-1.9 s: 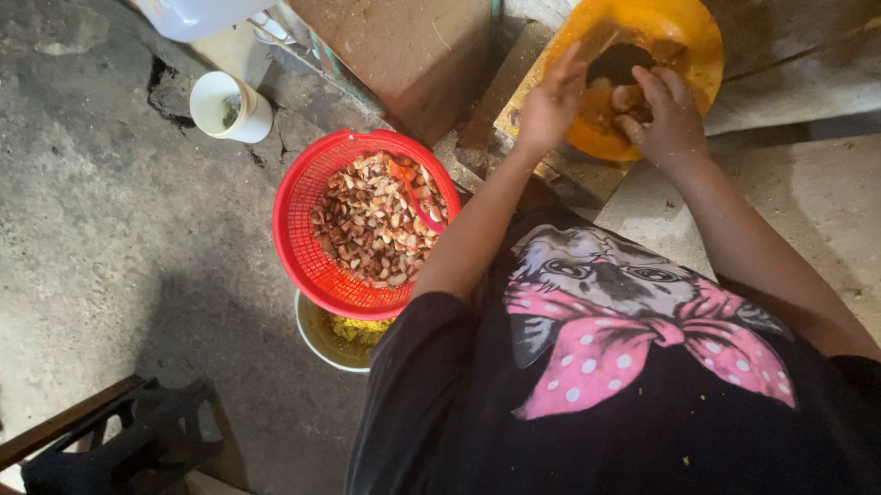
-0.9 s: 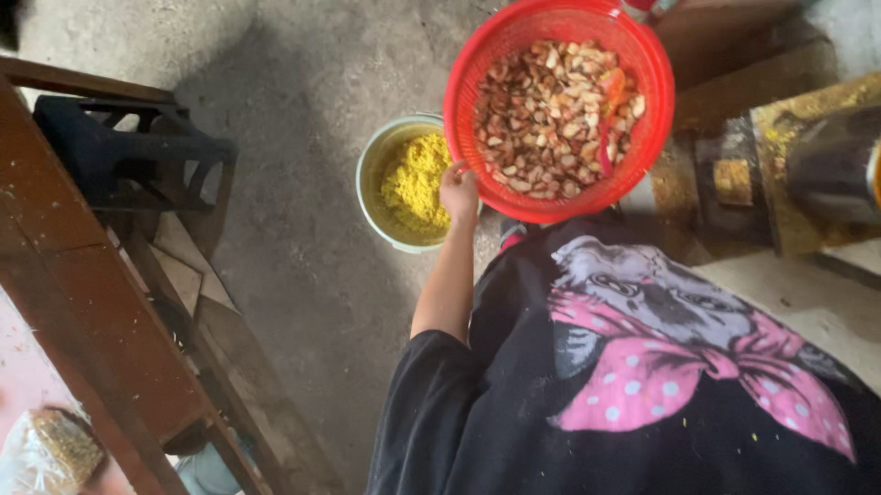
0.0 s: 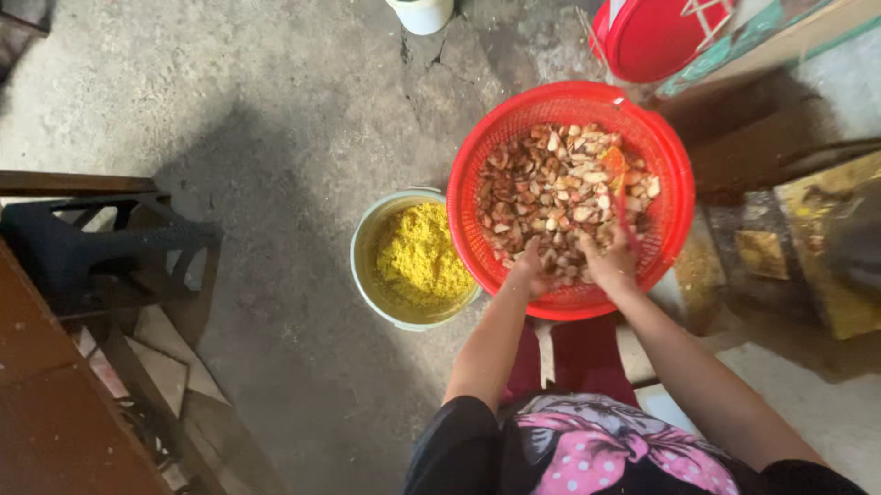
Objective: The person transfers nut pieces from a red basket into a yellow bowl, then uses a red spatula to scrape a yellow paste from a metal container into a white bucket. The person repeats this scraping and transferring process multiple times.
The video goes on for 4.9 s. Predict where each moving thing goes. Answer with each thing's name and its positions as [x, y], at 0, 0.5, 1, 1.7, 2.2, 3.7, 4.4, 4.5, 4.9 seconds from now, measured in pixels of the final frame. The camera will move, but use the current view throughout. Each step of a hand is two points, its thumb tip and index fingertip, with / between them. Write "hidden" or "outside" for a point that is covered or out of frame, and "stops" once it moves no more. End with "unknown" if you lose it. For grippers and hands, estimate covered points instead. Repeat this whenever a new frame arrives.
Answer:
handful of nut pieces: hidden [558, 246] [564, 252] [604, 250] [864, 286] outside outside outside [874, 274]
left hand: [536, 231]/[558, 242] [538, 213]/[568, 251] [552, 223]/[576, 231] [565, 219]/[604, 215] [837, 224]/[868, 248] outside/[862, 245] [819, 300]/outside [817, 294]/outside [808, 296]/[851, 252]
right hand: [583, 239]/[615, 223] [564, 208]/[603, 191] [552, 237]/[559, 231] [575, 280]/[589, 262] [833, 301]/[869, 282] [865, 314]/outside [870, 284]/outside [874, 280]/outside [863, 285]/outside

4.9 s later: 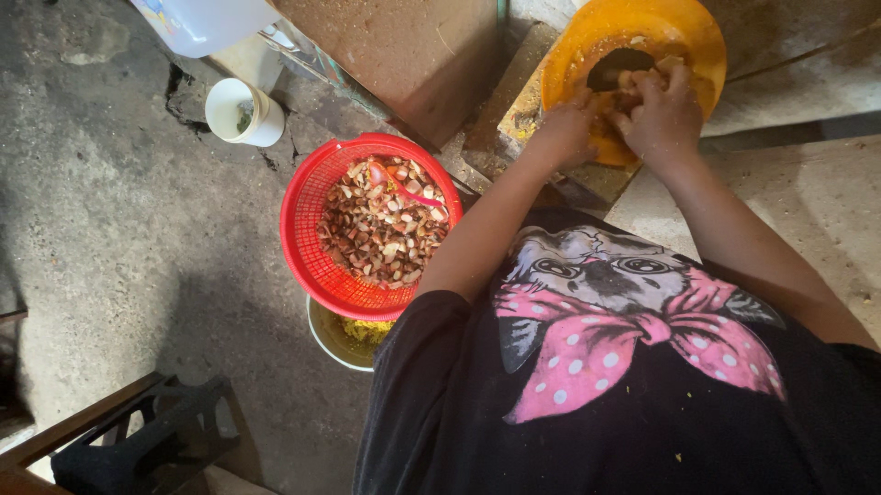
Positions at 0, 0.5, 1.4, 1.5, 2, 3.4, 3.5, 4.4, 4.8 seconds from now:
left hand: [590, 151]/[593, 99] [596, 150]/[591, 94] [598, 142]/[595, 102] [596, 141]/[595, 94] [595, 138]/[596, 92] [530, 119]/[546, 95] [481, 127]/[481, 112] [410, 252]/[393, 243] [416, 233]/[380, 224]
right hand: [614, 118]/[638, 79] [621, 125]/[631, 73] [599, 115]/[609, 89] [599, 123]/[608, 95] [620, 115]/[636, 58] [614, 101]/[628, 63] [611, 130]/[627, 81] [492, 235]/[497, 213] [462, 219]/[492, 196]

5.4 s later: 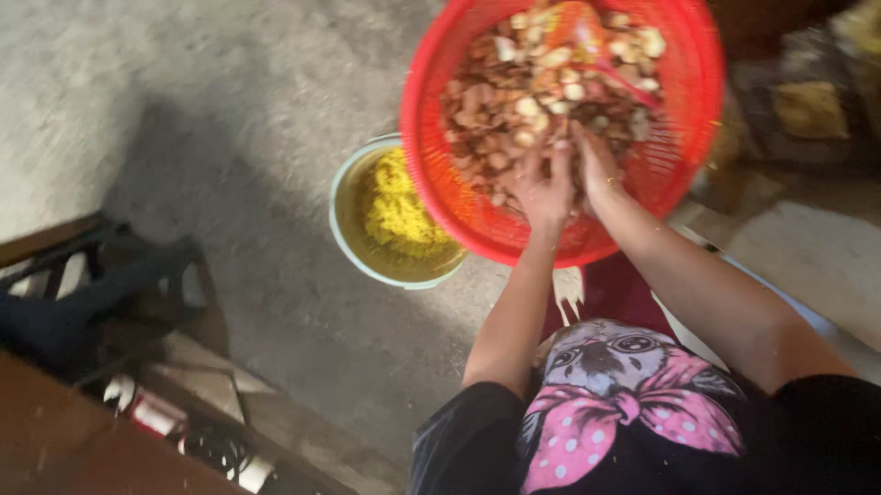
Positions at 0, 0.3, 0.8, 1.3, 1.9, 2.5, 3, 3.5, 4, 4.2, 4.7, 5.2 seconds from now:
handful of nut pieces: [567, 158] [567, 149] [542, 122] outside outside outside outside outside outside outside outside outside
left hand: [571, 145]/[550, 126] [593, 150]/[552, 121] [579, 147]/[535, 108] outside outside outside outside outside outside outside outside outside
right hand: [580, 124]/[563, 128] [589, 129]/[581, 143] [577, 115]/[558, 118] outside outside outside outside outside outside outside outside outside

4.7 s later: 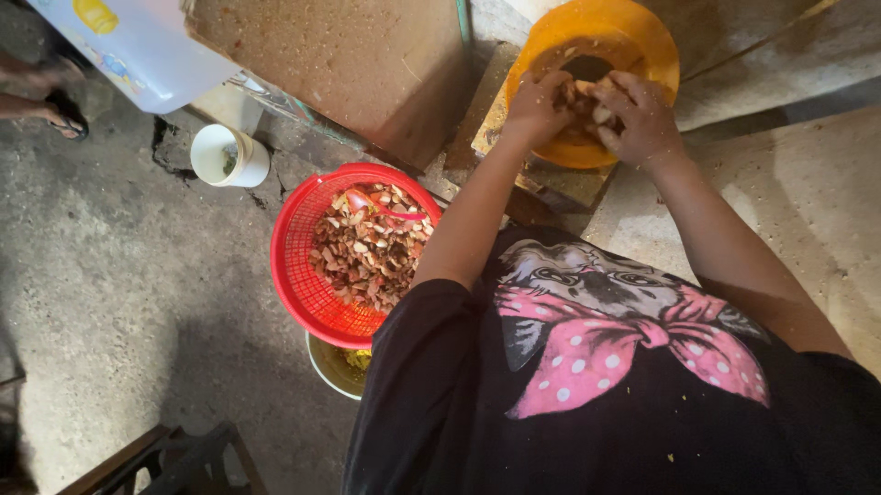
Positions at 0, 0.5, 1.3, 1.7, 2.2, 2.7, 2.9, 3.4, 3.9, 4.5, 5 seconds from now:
yellow plastic bowl with a hole: [593, 80] [593, 80] [593, 80] [593, 80] [593, 80] [593, 80] [593, 80] [593, 80] [593, 80] [593, 80] [587, 63]
red plastic spatula: [377, 209] [377, 209] [377, 209] [377, 209] [377, 209] [377, 209] [377, 209] [377, 209] [377, 209] [369, 228] [592, 236]
handful of nut pieces: [585, 104] [583, 108] [580, 107] [578, 107] [588, 98] [585, 88] [603, 66] [405, 232] hidden hidden hidden
left hand: [570, 115]/[565, 74] [567, 72]/[554, 64] [569, 128]/[559, 77] [567, 136]/[563, 82] [583, 127]/[569, 80] [598, 117]/[578, 62] [619, 96]/[591, 22] [440, 242]/[394, 206] [394, 293]/[378, 275] [382, 252]/[373, 232] [562, 153]/[596, 79]
right hand: [600, 130]/[594, 88] [600, 127]/[601, 82] [604, 120]/[602, 78] [603, 116]/[591, 77] [600, 106]/[592, 76] [590, 66]/[589, 72] [613, 27]/[614, 32] [390, 211]/[392, 214] [446, 229]/[443, 216] [402, 252]/[400, 237] [598, 265]/[588, 259]

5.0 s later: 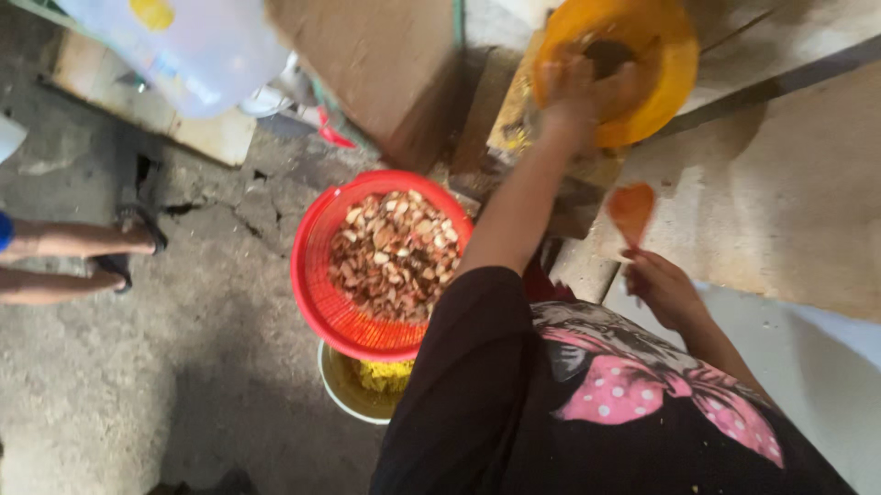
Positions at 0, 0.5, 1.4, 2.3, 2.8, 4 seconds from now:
yellow plastic bowl with a hole: [614, 63] [577, 65] [502, 68] [435, 162] [394, 275] [378, 277]
red plastic spatula: [632, 231] [706, 64] [572, 66] [616, 101] [605, 86] [595, 54]
right hand: [639, 260]/[625, 256] [697, 113]/[698, 96] [601, 61]/[591, 69] [626, 116]/[623, 110] [606, 95]/[609, 99] [596, 85]/[591, 80]

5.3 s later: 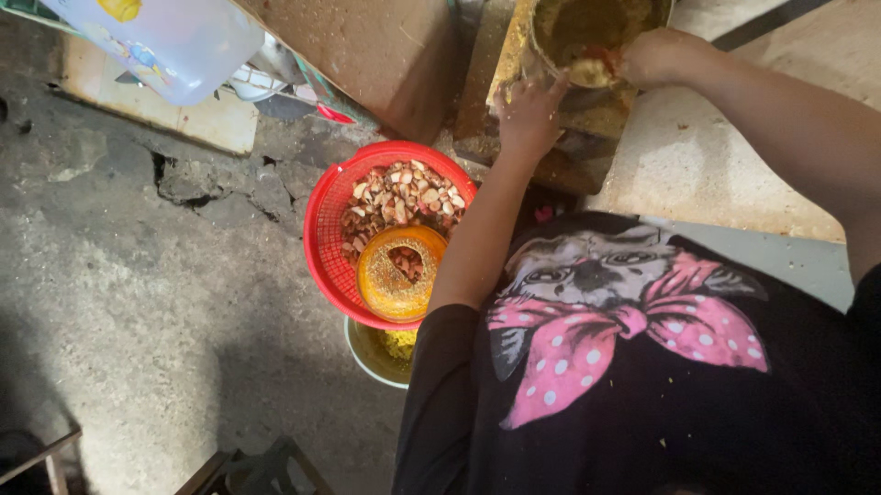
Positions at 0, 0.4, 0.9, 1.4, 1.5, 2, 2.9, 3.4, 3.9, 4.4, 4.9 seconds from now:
red plastic spatula: [603, 66] [590, 32] [593, 4] [595, 9] [605, 8] outside outside [593, 55] [567, 20] [554, 44] [600, 14]
left hand: [546, 115]/[562, 72] [542, 103]/[553, 70] [551, 112]/[554, 69] [549, 104]/[552, 64] [551, 103]/[552, 65] [550, 95]/[549, 68] [546, 106]/[545, 71] [555, 104]/[552, 67] [548, 103]/[548, 69] stops
right hand: [628, 69]/[632, 72] [622, 42]/[609, 36] [584, 29]/[589, 23] [614, 27]/[614, 10] [628, 25]/[623, 5] outside outside [597, 64]/[617, 80] [579, 18]/[589, 15] [569, 55]/[566, 44] [626, 53]/[624, 24]

